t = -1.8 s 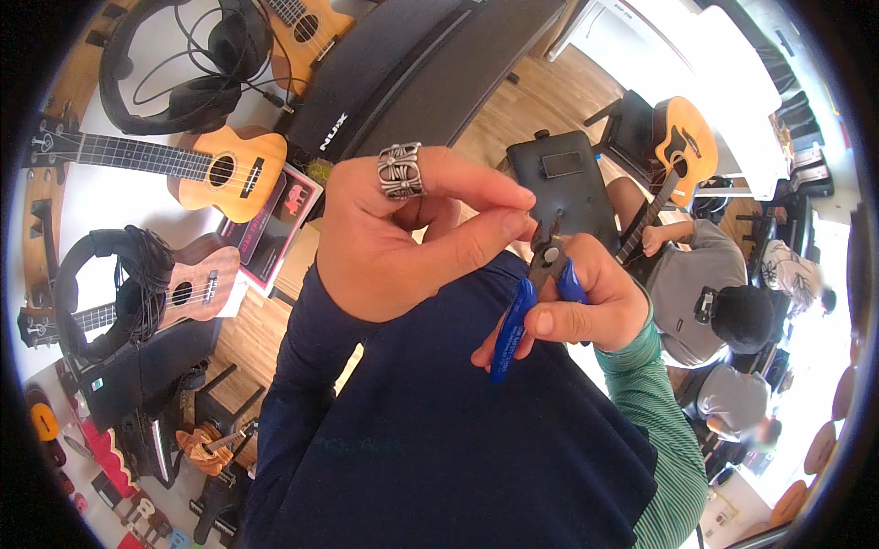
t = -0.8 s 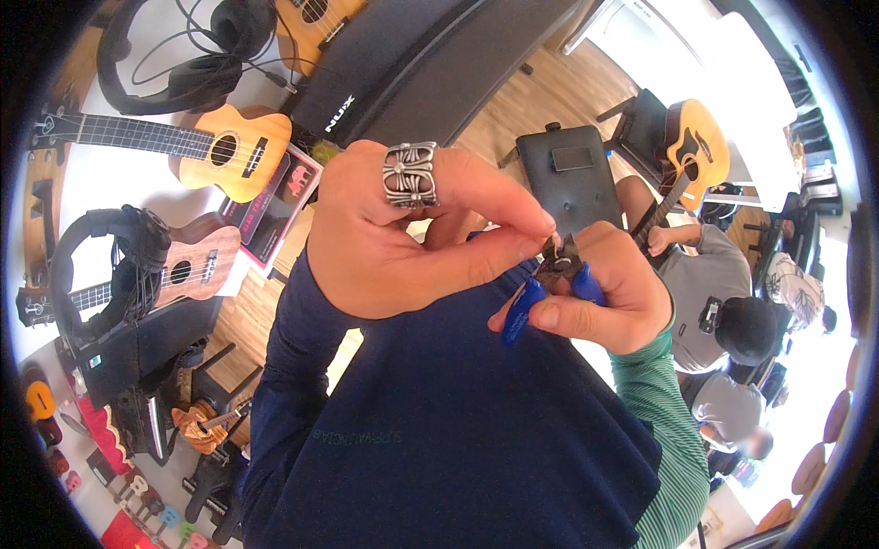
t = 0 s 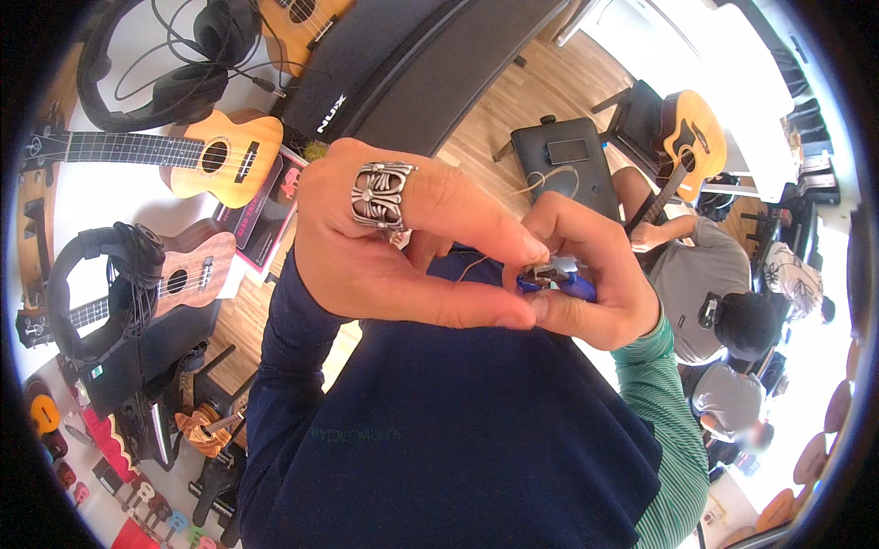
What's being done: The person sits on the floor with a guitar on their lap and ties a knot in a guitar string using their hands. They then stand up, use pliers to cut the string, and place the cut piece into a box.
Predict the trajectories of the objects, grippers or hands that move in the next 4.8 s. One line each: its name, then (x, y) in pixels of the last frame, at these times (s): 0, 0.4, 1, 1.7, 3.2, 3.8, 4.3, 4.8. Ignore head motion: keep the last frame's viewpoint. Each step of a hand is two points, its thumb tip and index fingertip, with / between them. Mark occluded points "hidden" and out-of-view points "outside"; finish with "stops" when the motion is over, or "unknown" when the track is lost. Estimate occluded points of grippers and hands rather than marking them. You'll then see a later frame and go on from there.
blue-handled cutting pliers: (555, 277) (545, 261) (526, 220) (513, 211) (529, 221) (546, 233) (567, 220) (521, 342)
thin guitar string: (505, 257) (489, 244) (500, 201) (501, 182) (537, 155) hidden hidden (411, 385)
left hand: (475, 287)/(515, 247) (482, 270)/(499, 230) (478, 220)/(470, 198) (472, 208)/(467, 180) (468, 210)/(460, 193) (447, 225)/(447, 227) (471, 271)/(472, 270) (416, 400)/(414, 400)
right hand: (521, 303)/(525, 280) (511, 276)/(520, 242) (507, 236)/(525, 196) (492, 222)/(511, 195) (481, 244)/(478, 224) (534, 238)/(533, 243) (568, 224)/(576, 219) (418, 381)/(408, 376)

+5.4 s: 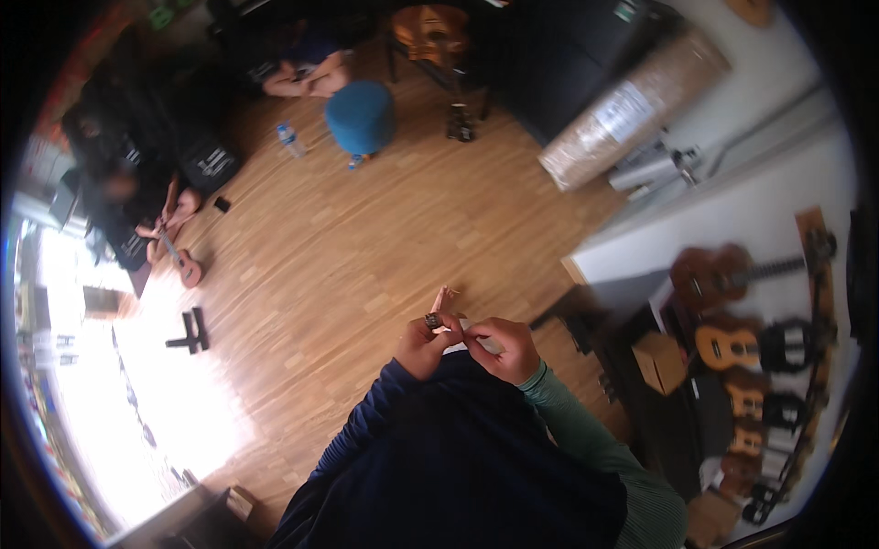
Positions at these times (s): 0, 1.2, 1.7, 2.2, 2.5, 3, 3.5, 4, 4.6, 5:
thin guitar string: (464, 334) (442, 61) (464, 31) (480, 35) hidden hidden hidden hidden hidden hidden
left hand: (459, 332)/(461, 333) (438, 56)/(440, 59) (441, 25)/(440, 27) (458, 11)/(458, 14) (460, 12)/(459, 12) (424, 74)/(424, 76) (320, 279)/(316, 276) (433, 416)/(427, 405) (627, 354)/(620, 342) (655, 372)/(665, 356)
right hand: (472, 338)/(471, 329) (444, 67)/(445, 68) (492, 36)/(487, 40) (493, 35)/(491, 37) (474, 40)/(471, 43) (398, 130)/(398, 135) (293, 284)/(292, 282) (314, 443)/(312, 439) (555, 477)/(552, 476) (654, 410)/(652, 408)

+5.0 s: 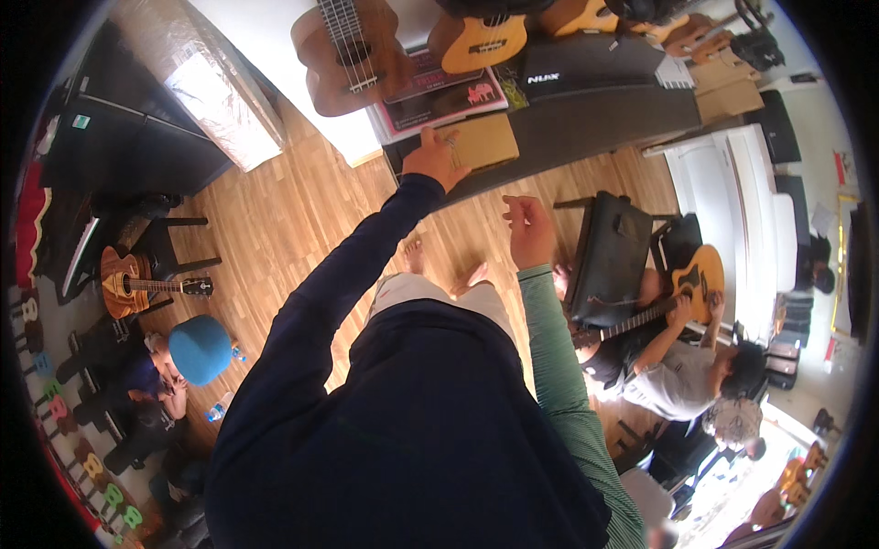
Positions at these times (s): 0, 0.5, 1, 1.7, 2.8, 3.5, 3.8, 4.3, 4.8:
small cardboard box: (479, 143) (469, 142) (467, 137) (472, 143) (467, 145) (466, 148) stops
left hand: (466, 170)/(452, 144) (454, 166)/(439, 133) (459, 156)/(428, 125) (465, 152)/(438, 132) (462, 173)/(439, 129) (463, 169)/(431, 121) (397, 200)/(366, 194) (325, 377)/(282, 354) (308, 486)/(284, 491)
right hand: (514, 207)/(511, 204) (487, 169)/(490, 166) (491, 159)/(495, 157) (483, 160)/(485, 159) (502, 155)/(502, 134) (499, 155)/(498, 133) (498, 157)/(502, 131) (418, 341)/(416, 337) (331, 443)/(332, 443)

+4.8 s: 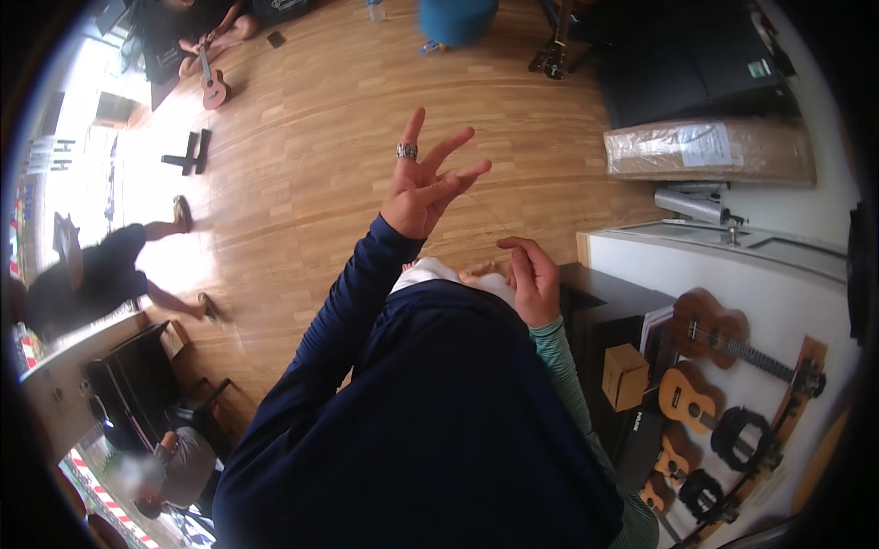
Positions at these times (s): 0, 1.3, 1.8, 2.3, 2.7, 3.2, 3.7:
left hand: (456, 181)/(425, 114) outside outside outside outside outside outside
right hand: (515, 252)/(502, 245) outside outside outside outside outside outside

